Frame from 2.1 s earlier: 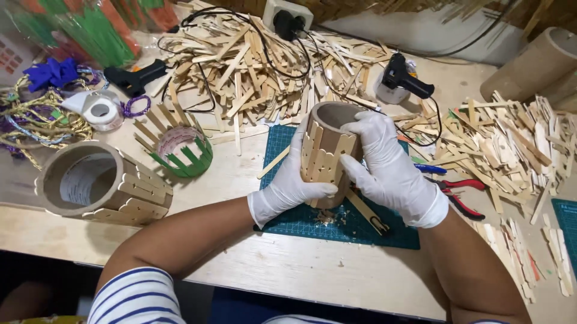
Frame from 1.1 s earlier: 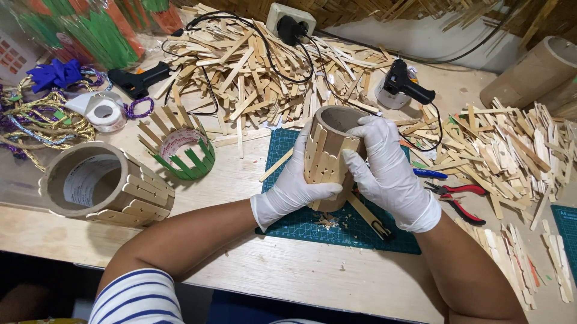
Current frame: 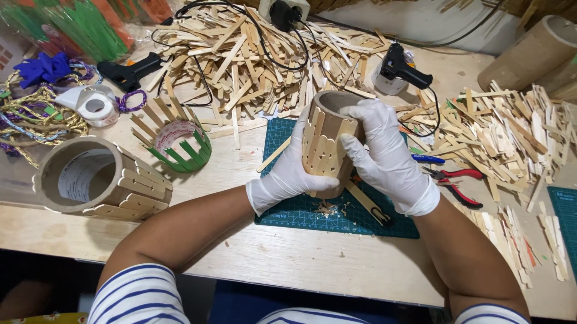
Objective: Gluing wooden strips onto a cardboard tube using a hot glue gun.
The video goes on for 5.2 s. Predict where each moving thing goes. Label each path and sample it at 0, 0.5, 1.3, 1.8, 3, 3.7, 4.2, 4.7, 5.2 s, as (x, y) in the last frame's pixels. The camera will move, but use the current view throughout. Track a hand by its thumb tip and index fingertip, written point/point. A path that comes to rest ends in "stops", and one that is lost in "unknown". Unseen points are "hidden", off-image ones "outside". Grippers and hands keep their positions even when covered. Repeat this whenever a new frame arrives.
cardboard tube partly covered with wooden strips: (332, 144) (341, 147) (319, 119) (322, 129) (307, 111) (312, 117) (324, 127) stops
black hot glue gun: (400, 67) (400, 67) (400, 67) (400, 67) (400, 67) (400, 67) (400, 67) (399, 61) (412, 49)
yellow utility knife: (369, 204) (369, 204) (367, 195) (367, 191) (352, 190) (363, 197) stops
clear tape roll: (389, 82) (389, 82) (389, 82) (389, 82) (389, 82) (389, 82) (389, 82) (389, 82) (387, 58)
left hand: (340, 184)/(314, 104) (346, 203)/(320, 97) (328, 164)/(298, 89) (327, 164)/(316, 109) (307, 130)/(293, 91) (323, 136)/(302, 94) (329, 159)/(302, 95) stops
right hand: (342, 137)/(341, 114) (399, 167)/(425, 134) (338, 194)/(337, 197) (344, 184)/(360, 165) (355, 210)/(343, 208) (431, 123)/(433, 112) (412, 100)/(410, 64) (402, 86)/(401, 54) (423, 75)/(430, 23)

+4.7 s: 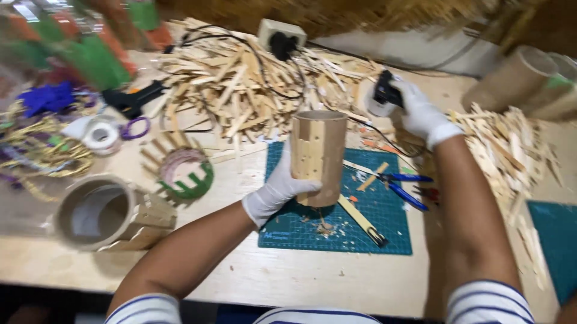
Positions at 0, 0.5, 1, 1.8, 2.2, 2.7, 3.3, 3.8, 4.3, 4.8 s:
black hot glue gun: (388, 90) (399, 85) (404, 138) (382, 204) (366, 212) (369, 205) (370, 206) (371, 206) (368, 208) (364, 206)
clear tape roll: (379, 102) (377, 93) (367, 91) stops
right hand: (391, 112)/(389, 83) (410, 108)/(415, 62) (383, 162)/(400, 134) (366, 223)/(372, 199) (357, 226)/(360, 207) (360, 219)/(363, 201) (361, 220)/(362, 195) (362, 224)/(376, 204) (358, 220)/(372, 208) (356, 220)/(361, 203)

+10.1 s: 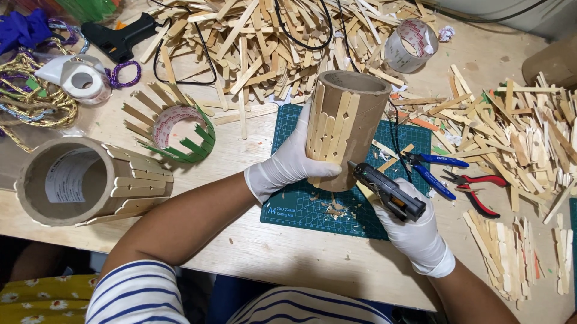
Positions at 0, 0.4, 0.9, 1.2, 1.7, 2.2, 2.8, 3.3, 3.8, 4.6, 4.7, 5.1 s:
black hot glue gun: (389, 192) (390, 192) (387, 200) (393, 197) (390, 197) (391, 197) (393, 197) (392, 198) (387, 199) (383, 195) (382, 196) (377, 197)
right hand: (372, 201)/(383, 195) (372, 196)/(385, 187) (369, 207)/(374, 203) (373, 201)/(382, 196) (366, 210)/(379, 196) (363, 209)/(377, 198) (364, 207)/(380, 200) (366, 196)/(388, 204) (370, 198)/(383, 206) (377, 221)/(375, 204) (374, 223)/(374, 205) (371, 225)/(375, 206)

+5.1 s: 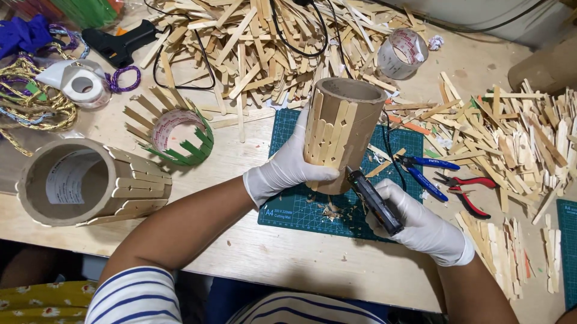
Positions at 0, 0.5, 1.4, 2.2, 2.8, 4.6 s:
cardboard tube partly covered with wooden strips: (342, 136) (341, 136) (340, 134) (327, 130) (326, 131) (336, 134)
black hot glue gun: (374, 202) (373, 204) (370, 203) (437, 66) (458, 54) (449, 64)
left hand: (339, 179)/(318, 99) (341, 179)/(318, 99) (340, 181)/(317, 100) (347, 168)/(311, 87) (335, 169)/(306, 95) (346, 171)/(319, 100)
right hand: (368, 230)/(372, 211) (367, 228)/(373, 209) (367, 224)/(377, 209) (418, 90)/(428, 66) (437, 80)/(453, 59) unknown

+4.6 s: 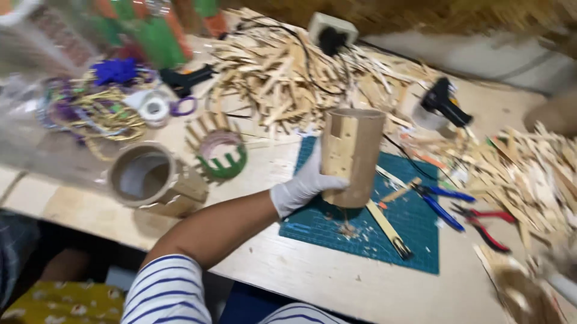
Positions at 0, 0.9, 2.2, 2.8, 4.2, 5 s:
notched wooden strip: hidden (384, 178) (364, 179) (363, 178) (362, 182) (365, 183)

